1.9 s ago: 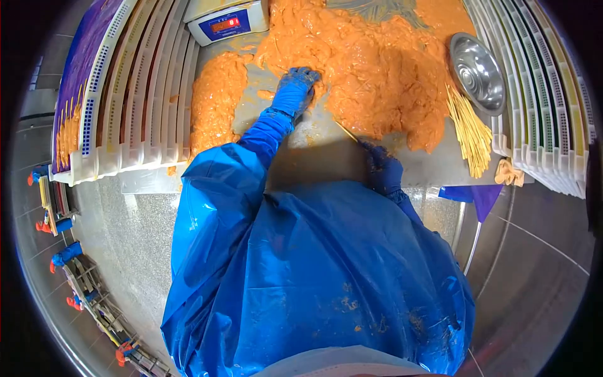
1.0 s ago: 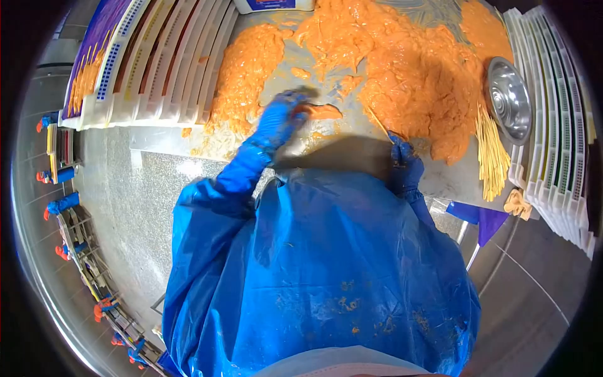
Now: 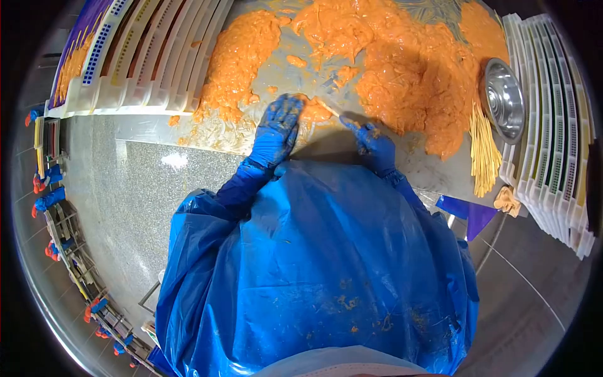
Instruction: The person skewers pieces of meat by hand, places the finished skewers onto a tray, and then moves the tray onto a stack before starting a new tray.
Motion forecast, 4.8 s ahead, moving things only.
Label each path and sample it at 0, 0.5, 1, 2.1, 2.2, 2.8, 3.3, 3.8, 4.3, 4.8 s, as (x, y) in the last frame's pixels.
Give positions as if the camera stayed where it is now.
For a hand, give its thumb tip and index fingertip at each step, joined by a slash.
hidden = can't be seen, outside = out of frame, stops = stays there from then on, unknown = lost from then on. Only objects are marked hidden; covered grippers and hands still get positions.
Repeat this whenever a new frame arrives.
wooden skewer: (335, 112) (306, 103) (299, 103) (343, 123) (343, 125) (340, 121) (338, 119) (330, 119) (326, 118) (322, 118)
left hand: (294, 123)/(296, 99) (303, 126)/(308, 113) (301, 123)/(306, 111) (312, 123)/(315, 111) (312, 122)/(314, 112) (312, 122)/(315, 111) (314, 122)/(316, 110) (314, 123)/(315, 109) (303, 119)/(303, 105) (293, 116)/(293, 100)
right hand: (362, 141)/(352, 124) (341, 114)/(322, 105) (331, 108)/(315, 105) (372, 138)/(364, 131) (370, 138)/(363, 131) (370, 134)/(362, 127) (366, 130)/(359, 125) (355, 128)/(346, 122) (352, 128)/(343, 121) (345, 124)/(336, 117)

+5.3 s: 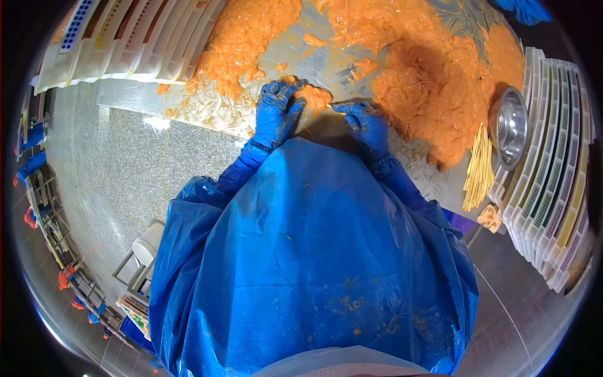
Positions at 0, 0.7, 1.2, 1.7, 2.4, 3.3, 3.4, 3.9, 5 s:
piece of marinated meat: (310, 94) (305, 90) (300, 85) (297, 80) (306, 93) (304, 91) (307, 93) (301, 92) (306, 96)
left hand: (302, 103)/(301, 84) (293, 92)/(290, 75) (325, 123)/(330, 87) (317, 113)/(325, 84) (290, 86)/(297, 77) (286, 87)/(294, 79) (299, 97)/(305, 76) (322, 118)/(325, 85) (287, 88)/(295, 76)
right hand: (348, 116)/(338, 108) (335, 115)/(332, 104) (338, 139)/(333, 118) (332, 131)/(332, 121) (341, 131)/(342, 129) (342, 112)/(343, 109) (344, 111)/(344, 108) (335, 114)/(336, 111) (342, 122)/(337, 111)

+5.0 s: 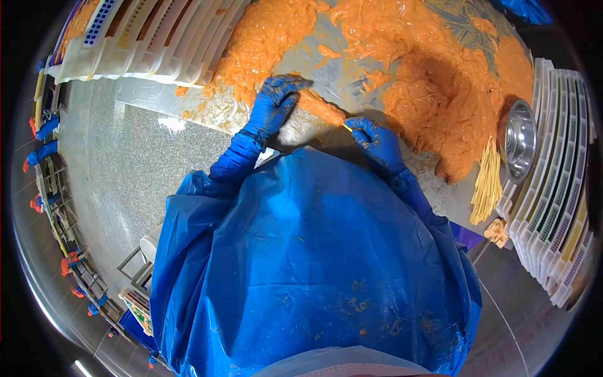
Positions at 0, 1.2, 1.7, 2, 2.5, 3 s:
wooden skewer: (345, 126) (345, 124) (347, 125) (349, 122) (353, 117) (356, 125)
piece of marinated meat: (318, 106) (330, 114) (314, 105) (320, 107) (326, 113) (316, 108)
left hand: (301, 97)/(309, 86) (340, 137)/(344, 98) (350, 141)/(360, 104) (300, 131)/(295, 99) (319, 109)/(329, 95) (350, 139)/(361, 104)
right hand: (352, 132)/(348, 121) (355, 129)/(357, 124) (355, 131)/(357, 125) (358, 132)/(358, 120) (367, 119)/(363, 121) (364, 131)/(366, 124)

